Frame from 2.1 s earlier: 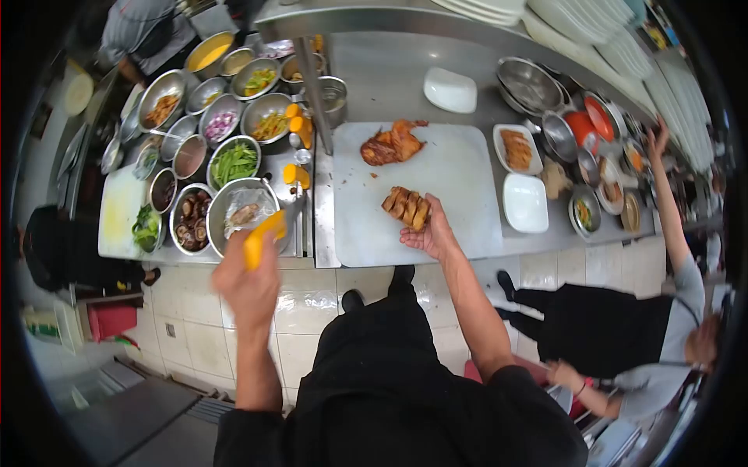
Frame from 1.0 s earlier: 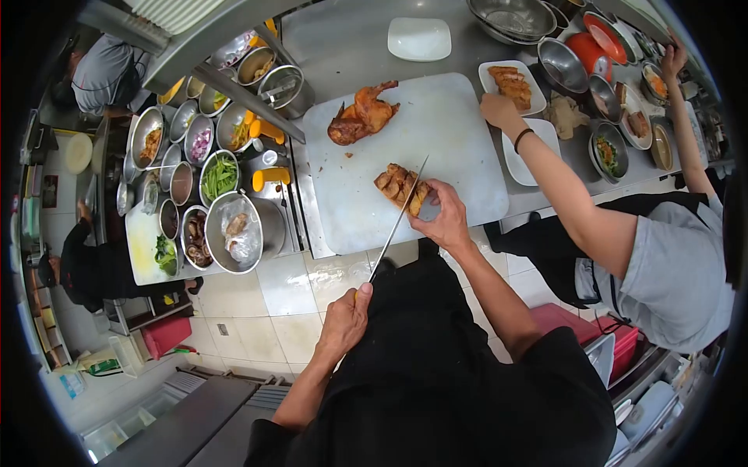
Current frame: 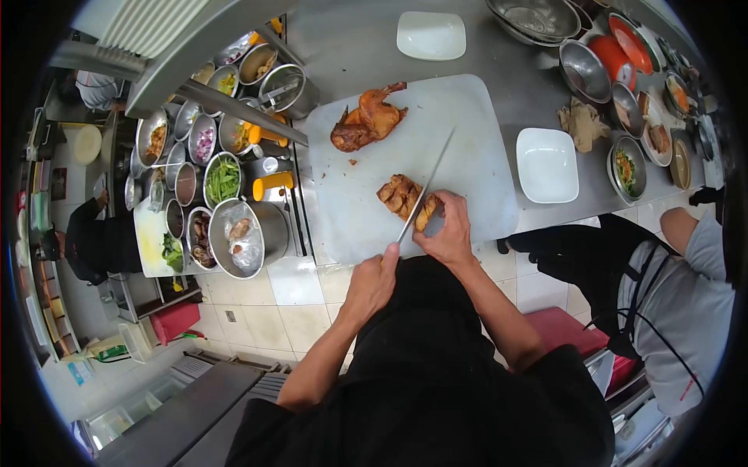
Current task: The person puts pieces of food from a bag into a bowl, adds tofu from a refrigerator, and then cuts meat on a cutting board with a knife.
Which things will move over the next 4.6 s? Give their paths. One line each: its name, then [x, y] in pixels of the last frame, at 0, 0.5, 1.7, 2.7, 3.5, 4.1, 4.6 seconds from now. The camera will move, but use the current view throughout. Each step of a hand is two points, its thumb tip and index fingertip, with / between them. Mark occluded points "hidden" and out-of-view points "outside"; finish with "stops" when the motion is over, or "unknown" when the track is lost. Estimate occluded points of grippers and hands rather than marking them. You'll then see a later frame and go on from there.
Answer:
yellow-handled knife: [415, 208] [390, 231] [393, 229] [364, 241] [380, 221] [401, 184] [326, 224]
roast pork belly piece: [427, 212] [424, 214] [425, 213] [418, 209] [418, 207] [417, 205] [379, 191]
roast pork belly piece: [411, 204] [412, 204] [414, 204] [408, 202] [409, 200] [408, 200] [368, 183]
roast pork belly piece: [400, 196] [400, 196] [400, 196] [398, 195] [399, 196] [400, 194] [358, 175]
roast pork belly piece: [388, 189] [388, 189] [388, 189] [387, 188] [388, 187] [385, 182] [351, 164]
left hand: [392, 243]/[386, 270] [364, 268]/[358, 298] [370, 261]/[362, 289] [338, 274]/[334, 306] [355, 253]/[347, 280] [381, 210]/[372, 243] [313, 263]/[324, 299]
right hand: [417, 222]/[435, 187] [407, 214]/[420, 184] [410, 213]/[423, 184] [397, 208]/[409, 174] [399, 206]/[412, 174] [399, 208]/[411, 173] [375, 201]/[388, 166]

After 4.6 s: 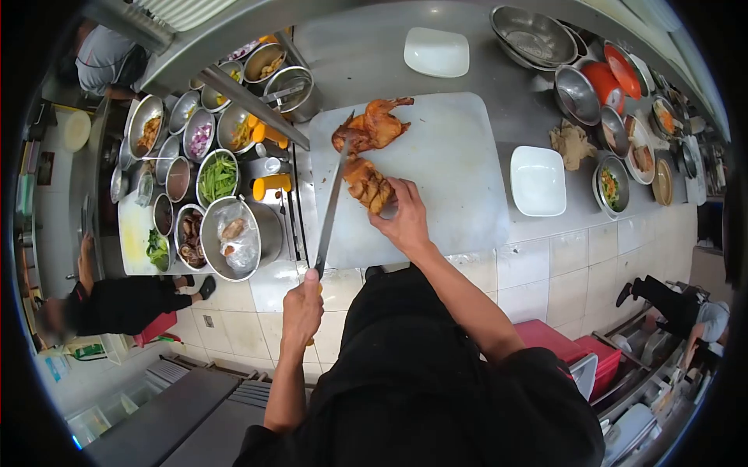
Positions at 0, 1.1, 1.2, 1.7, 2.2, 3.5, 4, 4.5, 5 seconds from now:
yellow-handled knife: [327, 228] [403, 246] [401, 248] [415, 217] [414, 238] [392, 245] [402, 225] [365, 232] [328, 245]
roast pork belly piece: [381, 198] [425, 213] [425, 213] [425, 210] [425, 209] [424, 209] [423, 206] [450, 184] [474, 164]
left hand: [314, 267]/[321, 304] [382, 280]/[369, 308] [380, 285]/[367, 312] [399, 246]/[386, 275] [391, 272]/[380, 301] [370, 276]/[357, 306] [385, 253]/[374, 283] [344, 273]/[347, 306] [311, 294]/[322, 327]
right hand: [376, 209]/[391, 175] [428, 223]/[438, 200] [428, 221]/[437, 199] [428, 225]/[438, 197] [434, 224]/[442, 202] [421, 215]/[428, 196] [420, 214]/[428, 197] [418, 200]/[420, 189] [389, 202]/[379, 179]

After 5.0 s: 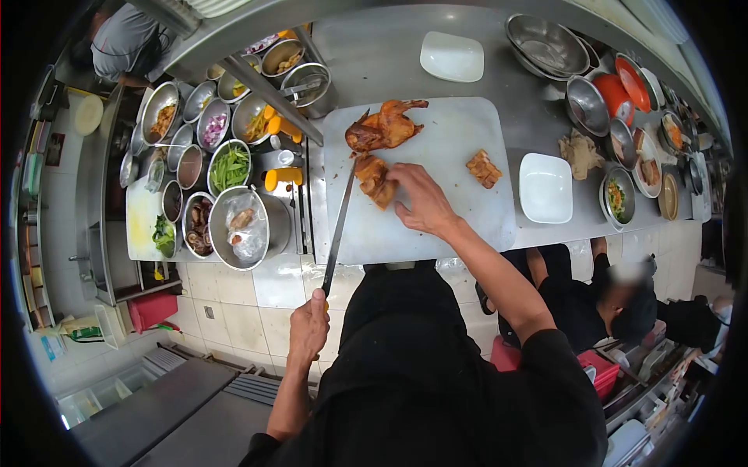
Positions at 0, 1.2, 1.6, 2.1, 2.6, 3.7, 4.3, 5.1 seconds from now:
yellow-handled knife: [337, 239] [387, 240] [391, 221] [378, 236] [386, 221] [377, 237] [411, 244] [367, 249]
roast pork belly piece: [383, 190] [407, 207] [408, 205] [406, 204] [407, 205] [407, 204] [464, 207] [467, 207]
roast pork belly piece: [373, 179] [373, 179] [373, 179] [373, 179] [373, 179] [373, 179] [373, 179] [391, 213]
left hand: [317, 286]/[325, 320] [373, 278]/[357, 294] [369, 257]/[361, 286] [357, 266]/[349, 296] [364, 251]/[355, 279] [357, 270]/[348, 298] [386, 268]/[371, 294] [347, 284]/[347, 309]
right hand: [399, 200]/[391, 177] [414, 219]/[420, 196] [412, 215]/[423, 188] [408, 209]/[413, 188] [408, 215]/[416, 186] [414, 219]/[426, 190] [457, 216]/[472, 188] [394, 228]/[401, 199]

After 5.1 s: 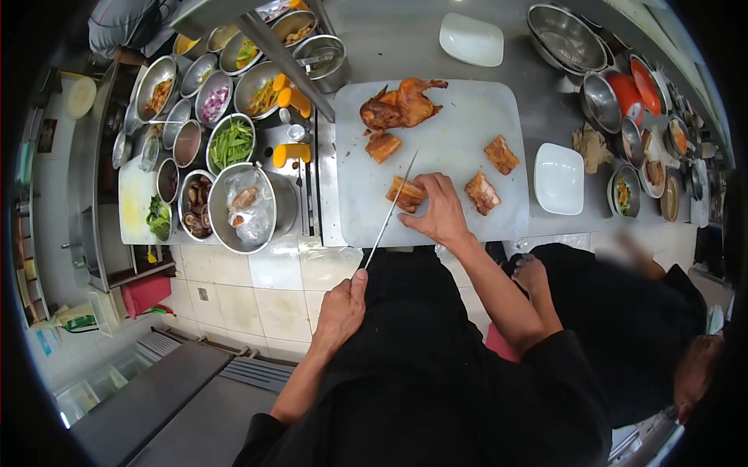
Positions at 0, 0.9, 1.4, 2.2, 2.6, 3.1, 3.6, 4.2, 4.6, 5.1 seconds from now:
yellow-handled knife: [381, 231] [396, 207] [383, 218] [390, 207] [398, 222] [398, 218] [337, 225] [332, 234] [354, 239] [348, 258]
roast pork belly piece: [406, 195] [408, 193] [407, 192] [412, 191] [411, 191] [413, 190] [426, 201] [442, 216] stops
roast pork belly piece: [382, 146] [382, 146] [382, 146] [382, 146] [382, 146] [382, 146] [382, 146] [388, 194] [377, 210] [374, 210]
left hand: [360, 269]/[358, 294] [378, 237]/[369, 267] [363, 256]/[353, 287] [370, 245]/[361, 275] [379, 258]/[367, 286] [379, 250]/[370, 276] [319, 280]/[333, 311] [314, 284]/[325, 310] [331, 279]/[330, 305] [329, 290]/[320, 313]
right hand: [410, 210]/[418, 180] [410, 206]/[418, 179] [404, 200]/[411, 177] [417, 209]/[427, 182] [420, 208]/[427, 184] [417, 207]/[424, 183] [413, 210]/[414, 196] [399, 204]/[397, 177] [383, 226]/[382, 195] [379, 223]/[385, 197]

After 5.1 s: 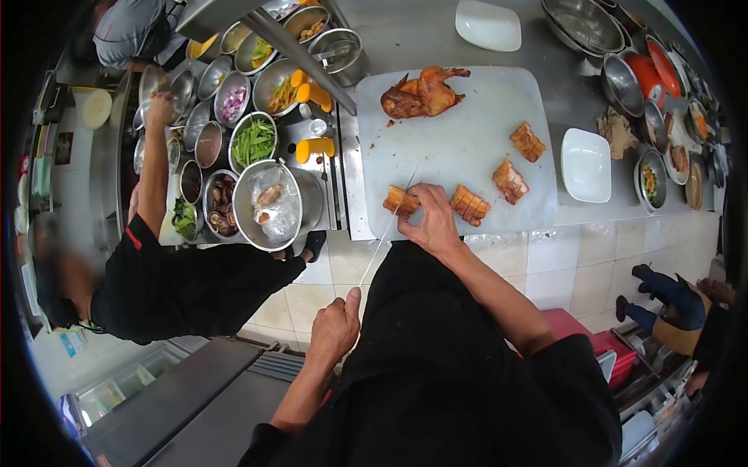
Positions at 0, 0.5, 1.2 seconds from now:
yellow-handled knife: [376, 251] [389, 216] [378, 231]
left hand: [357, 285]/[348, 307] [369, 253]/[367, 278] [362, 268]/[358, 294]

